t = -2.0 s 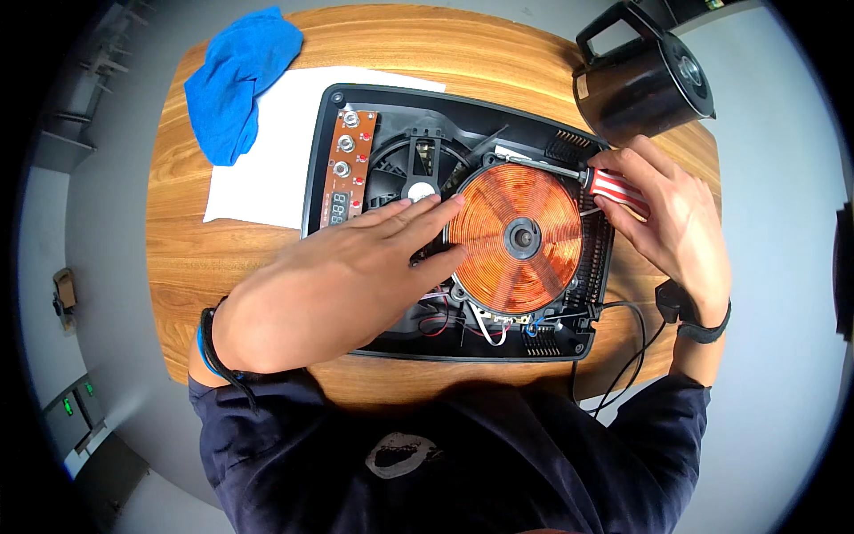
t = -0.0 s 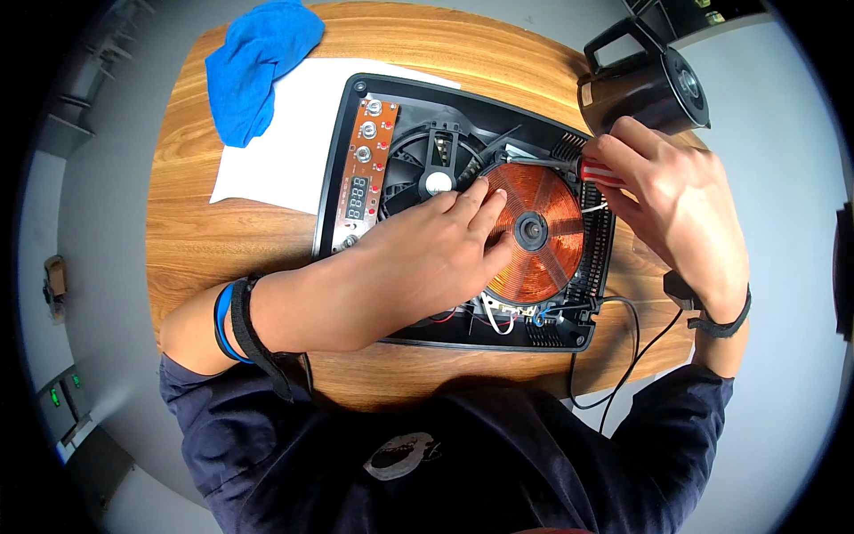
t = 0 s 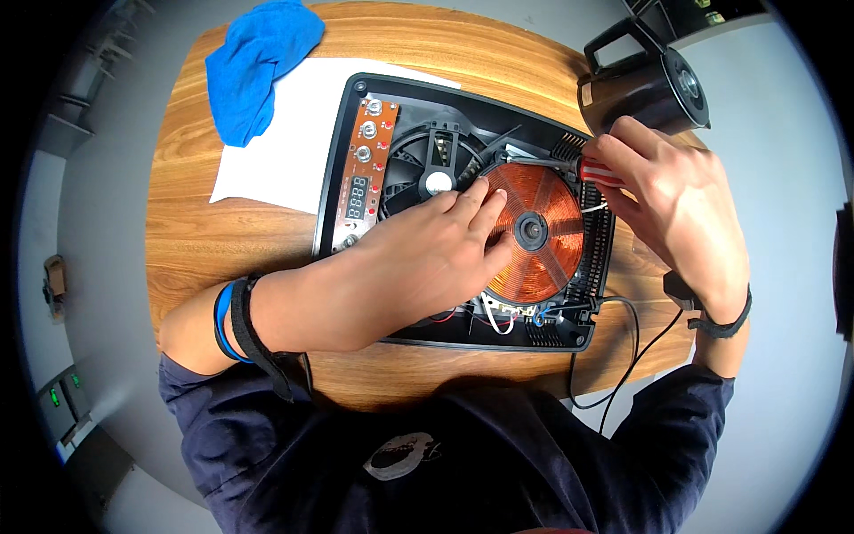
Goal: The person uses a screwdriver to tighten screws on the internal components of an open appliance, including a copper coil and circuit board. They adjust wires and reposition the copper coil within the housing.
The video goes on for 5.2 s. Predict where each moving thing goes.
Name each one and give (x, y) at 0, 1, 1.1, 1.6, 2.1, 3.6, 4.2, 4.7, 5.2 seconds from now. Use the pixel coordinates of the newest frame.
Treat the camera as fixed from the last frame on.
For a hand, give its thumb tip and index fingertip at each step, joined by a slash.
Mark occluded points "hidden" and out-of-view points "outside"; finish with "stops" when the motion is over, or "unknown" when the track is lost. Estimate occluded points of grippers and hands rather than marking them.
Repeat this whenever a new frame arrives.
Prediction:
red and white screwdriver: (587, 170) (553, 139) (555, 143) (562, 141) (553, 127) (562, 140) (579, 143) (569, 140) (573, 139)
left hand: (449, 257)/(498, 223) (446, 258)/(499, 222) (446, 259)/(499, 222) (423, 289)/(464, 247) (406, 311)/(460, 248) (404, 286)/(458, 239) (412, 289)/(462, 240) (411, 293)/(458, 245) (418, 296)/(458, 273)
right hand: (616, 184)/(608, 159) (587, 139)/(561, 112) (600, 143)/(562, 113) (605, 158)/(604, 128) (597, 127)/(589, 93) (595, 163)/(603, 106) (601, 147)/(620, 93) (612, 163)/(622, 115) (615, 150)/(618, 115)

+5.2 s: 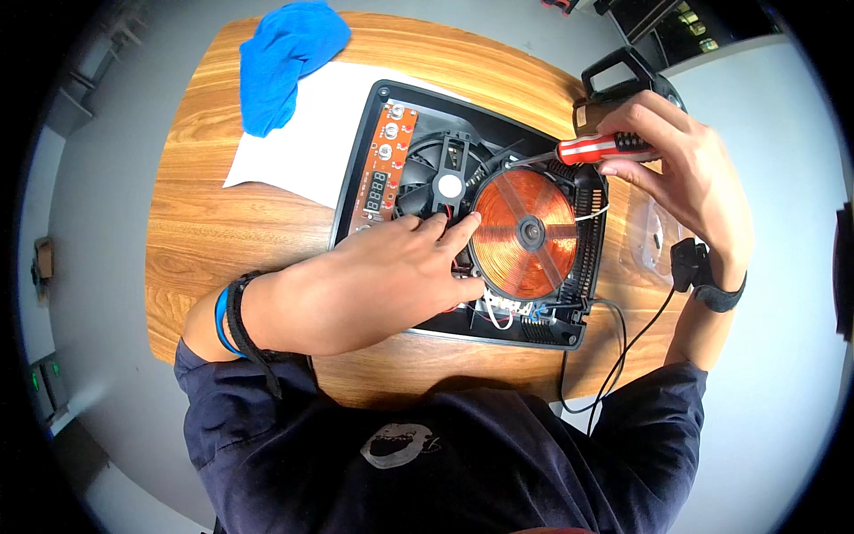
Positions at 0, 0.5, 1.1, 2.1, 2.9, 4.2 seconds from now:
red and white screwdriver: (572, 152) (570, 153) (578, 157) (607, 168) (617, 234) (588, 237)
left hand: (426, 289)/(463, 271) (434, 291)/(450, 281) (426, 300)/(453, 284) (424, 298)/(451, 276) (477, 269)/(522, 209) (475, 231)/(482, 212)
right hand: (608, 162)/(612, 133) (582, 148)/(604, 112) (607, 164)/(625, 131) (647, 199)/(662, 181) (641, 265)/(664, 256) (606, 265)/(601, 231)

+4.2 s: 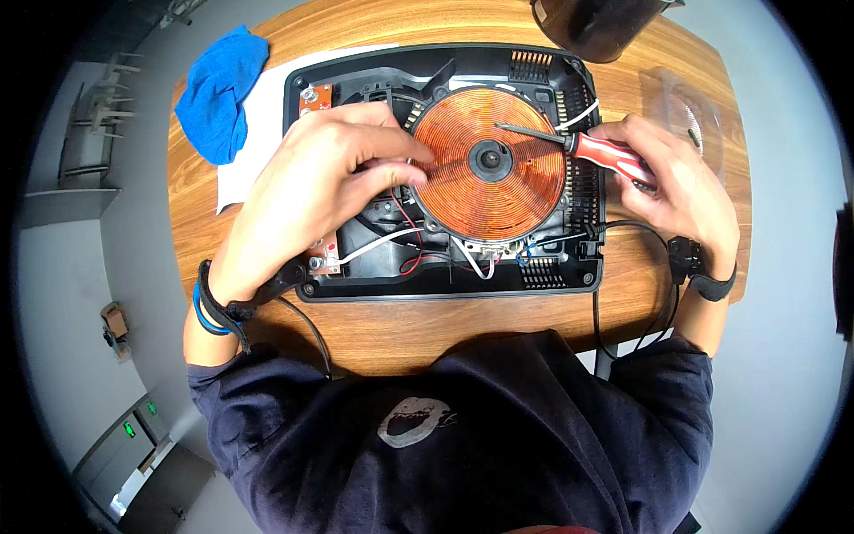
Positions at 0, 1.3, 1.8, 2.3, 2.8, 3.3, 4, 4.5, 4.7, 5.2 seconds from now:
red and white screwdriver: (584, 147) (618, 148) (613, 143) (611, 144) (614, 146) (611, 145) (590, 160) (586, 171) stops
left hand: (413, 181)/(418, 158) (427, 203)/(424, 182) (420, 186)/(416, 168) (425, 192)/(416, 176) (410, 158)/(407, 143) (425, 139)/(414, 125) (459, 178)/(461, 148) (473, 181)/(472, 157) stops
right hand: (619, 176)/(599, 135) (635, 169)/(633, 139) (632, 165)/(627, 136) (632, 168)/(626, 136) (634, 170)/(628, 138) (632, 169)/(627, 138) (614, 188)/(607, 146) (605, 193)/(600, 155) stops

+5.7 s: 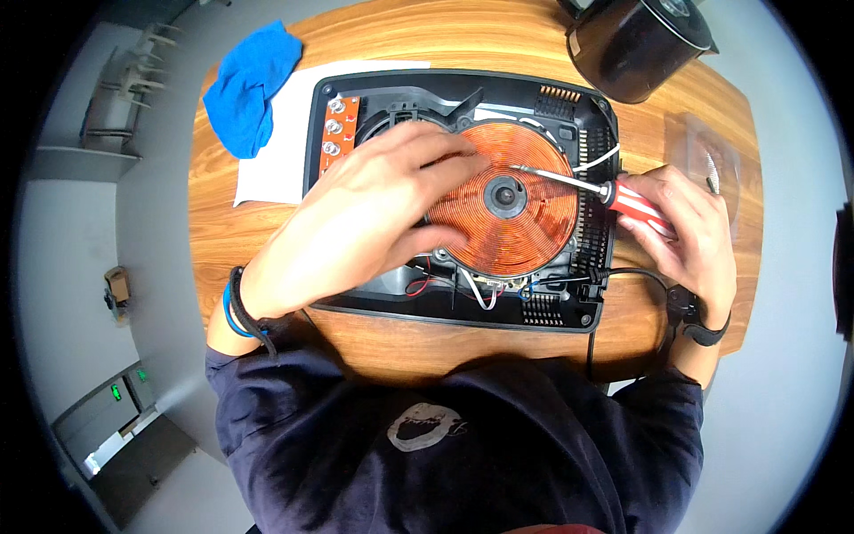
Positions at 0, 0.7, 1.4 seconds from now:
red and white screwdriver: (612, 195) (609, 155) (572, 123)
small metal screw: (515, 167) (501, 135) (476, 123)
left hand: (451, 242)/(485, 163) (425, 243)/(478, 187) (425, 220)/(479, 180)
right hand: (626, 224)/(627, 183) (629, 183)/(627, 144) (603, 141)/(594, 107)

